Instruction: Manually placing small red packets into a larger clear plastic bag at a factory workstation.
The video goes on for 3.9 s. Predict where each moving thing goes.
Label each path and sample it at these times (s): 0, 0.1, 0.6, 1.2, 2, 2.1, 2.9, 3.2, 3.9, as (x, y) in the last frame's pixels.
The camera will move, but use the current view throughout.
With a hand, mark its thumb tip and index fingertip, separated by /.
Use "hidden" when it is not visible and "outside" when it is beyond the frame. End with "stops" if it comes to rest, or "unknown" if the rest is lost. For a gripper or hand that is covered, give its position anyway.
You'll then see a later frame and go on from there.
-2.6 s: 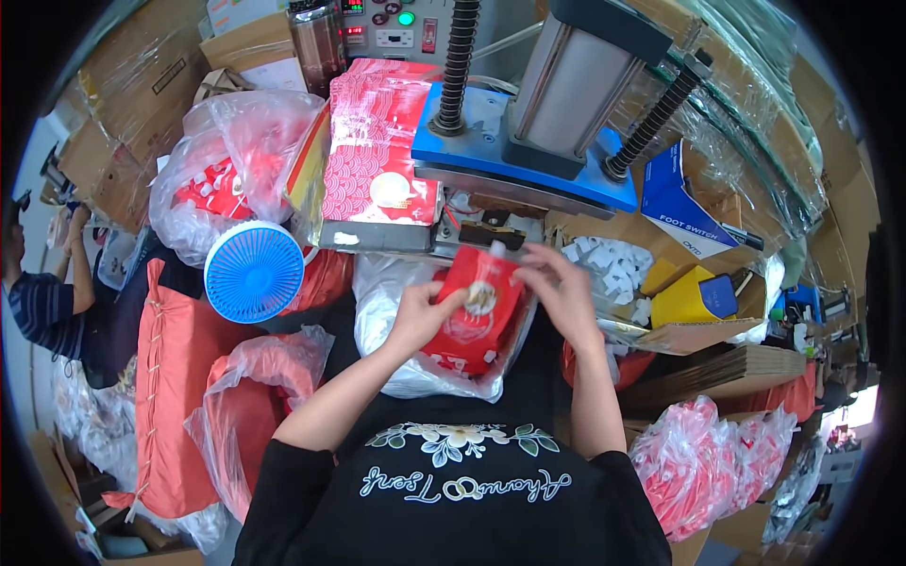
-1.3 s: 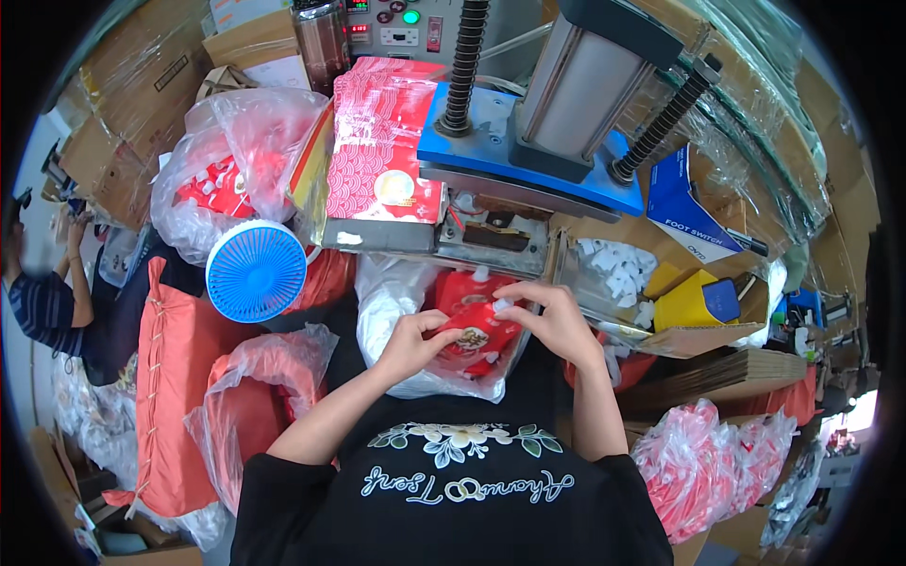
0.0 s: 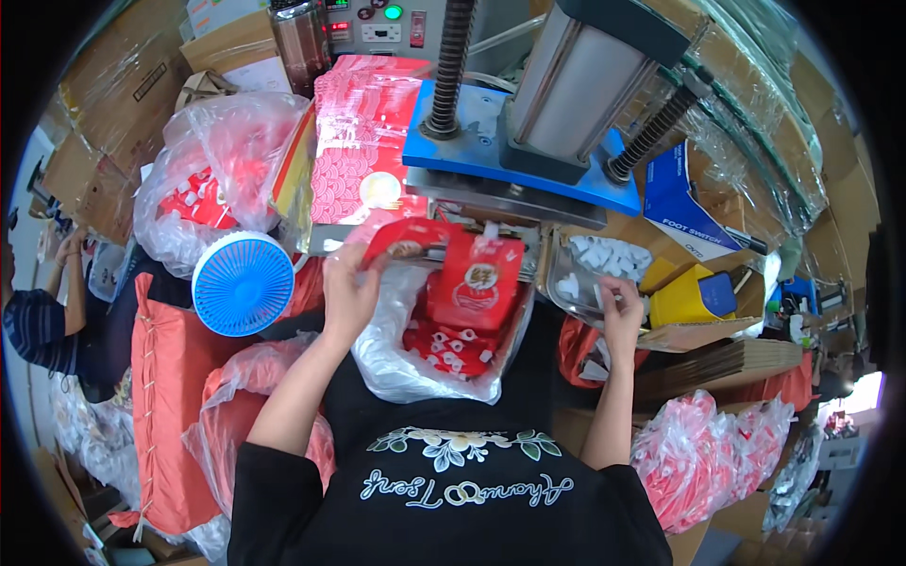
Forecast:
red printed pouch: (396, 238) (433, 269) (488, 326) (483, 283) (477, 261) (477, 261) hidden hidden hidden
red printed pouch: hidden hidden hidden (366, 163) (438, 301) (460, 325) (485, 277) (485, 277) hidden
red printed pouch: hidden hidden hidden hidden hidden hidden (364, 160) (381, 235) (480, 287)
left hand: (383, 259)/(385, 245) (417, 288)/(418, 276) (461, 331)/(460, 325) (472, 260)/(475, 269) (433, 315)/(432, 310) (447, 331)/(444, 327) (430, 236)/(416, 205) (372, 264)/(373, 253) (469, 274)/(465, 278)
right hand: (602, 290)/(601, 279) (601, 292)/(600, 276) (508, 307)/(504, 285) (564, 306)/(570, 284) (504, 298)/(508, 287) (485, 312)/(488, 299) (584, 279)/(586, 272) (574, 274)/(578, 264) (565, 257)/(571, 240)

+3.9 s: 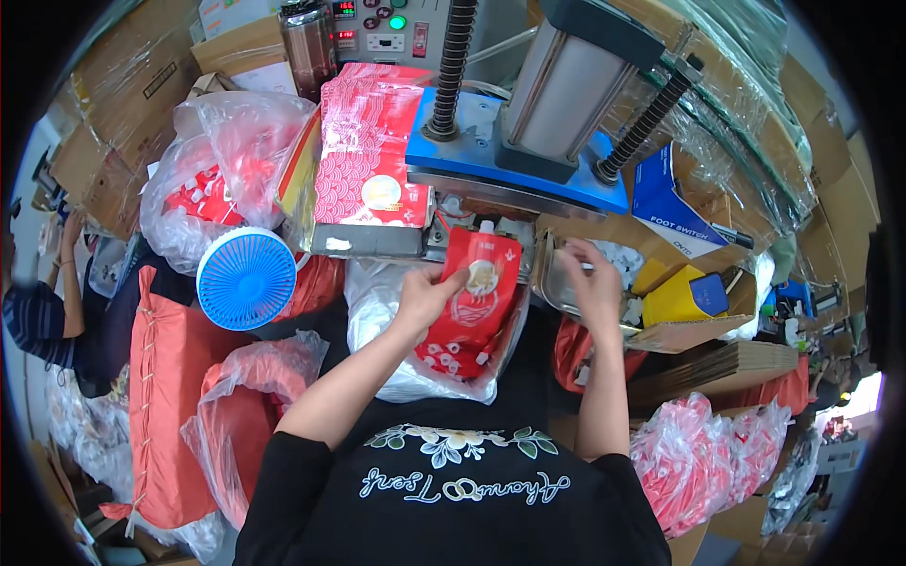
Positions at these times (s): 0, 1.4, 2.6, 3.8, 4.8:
red printed pouch: (374, 164) (471, 298) (465, 283) hidden hidden
red printed pouch: hidden (375, 162) (463, 318) (483, 279) hidden
red printed pouch: hidden hidden (378, 163) (375, 213) (481, 282)
left hand: (467, 275)/(463, 280) (463, 295)/(458, 302) (439, 329)/(438, 326) (365, 257)/(366, 246) (469, 257)/(472, 265)
right hand: (560, 260)/(566, 244) (528, 269)/(528, 253) (488, 306)/(487, 290) (598, 289)/(604, 275) (560, 296)/(562, 277)

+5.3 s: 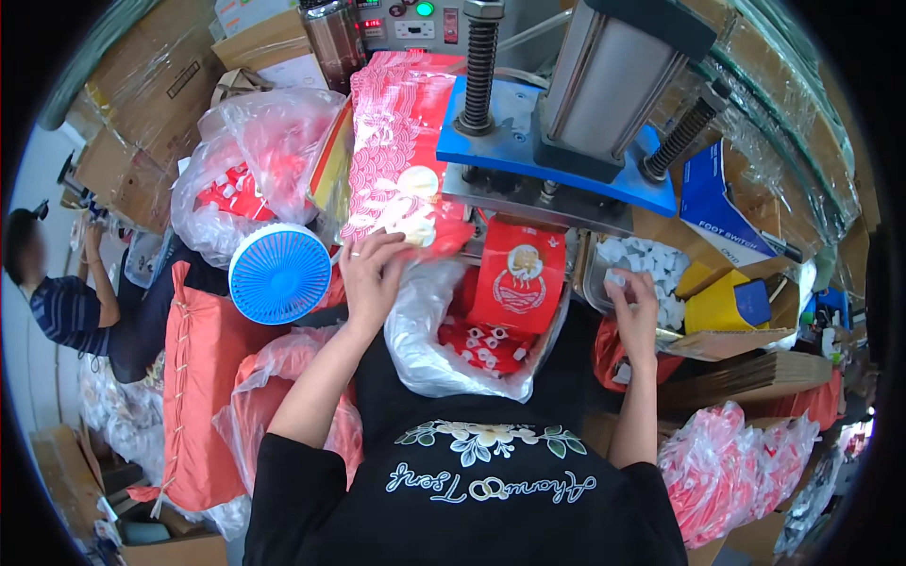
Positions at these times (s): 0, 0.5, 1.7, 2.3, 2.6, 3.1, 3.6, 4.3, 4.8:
red printed pouch: (408, 219) (499, 334) (490, 349) (490, 349) (490, 349) (490, 349) hidden hidden hidden
red printed pouch: hidden (404, 156) (441, 263) (516, 288) (524, 347) stops
red printed pouch: hidden hidden hidden hidden (397, 165) (434, 251) (499, 314) (511, 271) (511, 271)
red printed pouch: hidden hidden hidden hidden hidden hidden (407, 152) (395, 154) (442, 278)
left hand: (410, 261)/(407, 240) (478, 325)/(479, 319) (427, 281)/(432, 271) (503, 263)/(505, 270) (486, 244)/(480, 237) (426, 274)/(428, 264) (488, 320)/(485, 319) (446, 217)/(421, 184) (454, 298)/(453, 288)
right hand: (613, 287)/(615, 272) (530, 320)/(526, 299) (580, 278)/(585, 252) (616, 278)/(625, 263) (608, 294)/(619, 280) (607, 283)/(610, 271) (524, 294)/(534, 273) (601, 283)/(605, 270) (552, 290)/(562, 275)

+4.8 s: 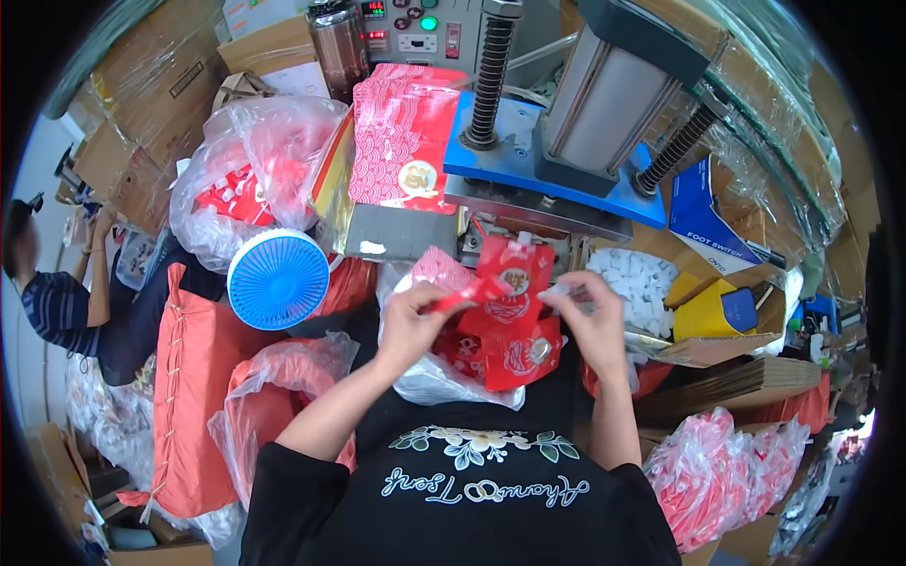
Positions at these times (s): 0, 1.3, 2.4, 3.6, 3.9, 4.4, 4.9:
clear plastic bag of red pouches: (460, 354) (463, 346) (466, 342) (500, 361) (498, 343) stops
red printed pouch: (446, 287) (485, 351) (485, 351) (485, 351) hidden hidden hidden
left hand: (457, 307)/(455, 297) (405, 316)/(407, 312) (372, 320)/(368, 320) (399, 278)/(417, 280) (506, 377)/(520, 349) (500, 340)/(499, 338) (482, 338)/(473, 354)
right hand: (552, 300)/(561, 286) (453, 355)/(451, 329) (536, 375)/(531, 371) (602, 373)/(596, 365) (502, 377)/(494, 368) (512, 345)/(510, 337) (479, 376)/(478, 370)

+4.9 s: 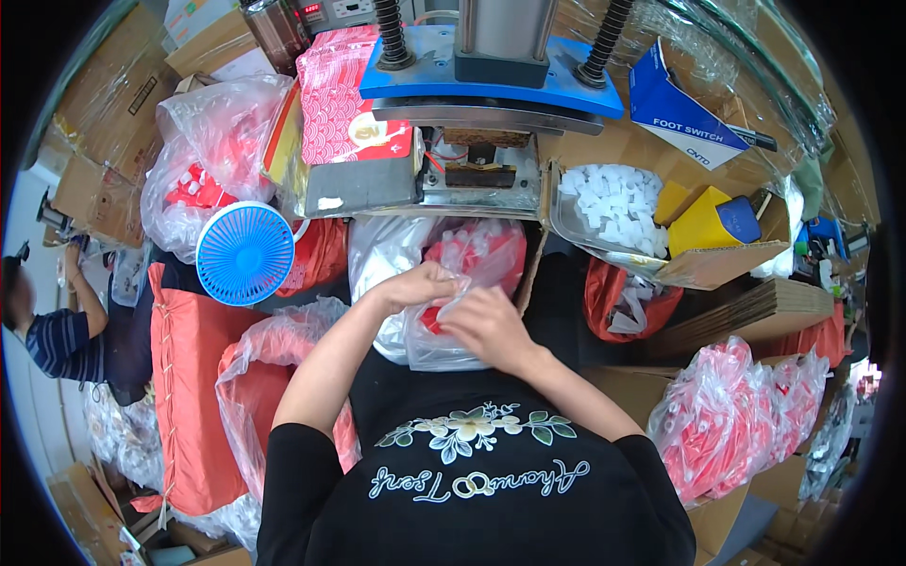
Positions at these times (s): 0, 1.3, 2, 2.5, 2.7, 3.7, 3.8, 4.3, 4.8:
left hand: (461, 281)/(455, 300) (428, 261)/(436, 262) (474, 271)/(475, 261) (465, 280)/(468, 278) (464, 280)/(467, 276) (456, 268)/(450, 268) (450, 266)/(444, 267) (442, 278)/(435, 281) (453, 222)/(455, 225)
right hand: (459, 319)/(457, 312) (492, 267)/(492, 266) (495, 258)/(489, 243) (475, 290)/(476, 279) (475, 287)/(476, 279) (472, 268)/(467, 262) (478, 261)/(472, 254) (473, 281)/(470, 277) (485, 369)/(477, 383)

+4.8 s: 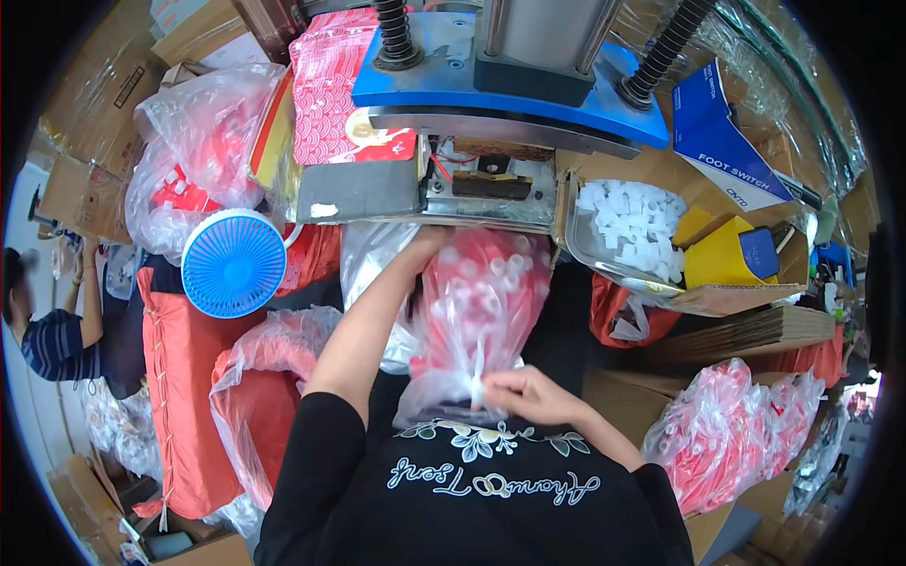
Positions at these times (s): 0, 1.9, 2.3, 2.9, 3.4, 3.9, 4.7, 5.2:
clear plastic bag of red pouches: (477, 311) (750, 533) outside outside hidden hidden hidden hidden
empty clear plastic bag: hidden (427, 294) (427, 294) (427, 294) (425, 291) (419, 288) (467, 273) (467, 288)
left hand: (455, 224)/(457, 225) (372, 272)/(350, 256) (359, 262)/(354, 259) (317, 262)/(323, 258) (334, 298)/(341, 296) (368, 342)/(370, 330) (355, 293)/(379, 282) (361, 288)/(361, 293)
right hand: (485, 395)/(476, 407) (750, 518)/(748, 521) (724, 526)/(723, 523) (725, 420)/(732, 412) (444, 362)/(437, 348) (444, 369)/(429, 367) (552, 295)/(554, 286) (556, 281)/(551, 275)

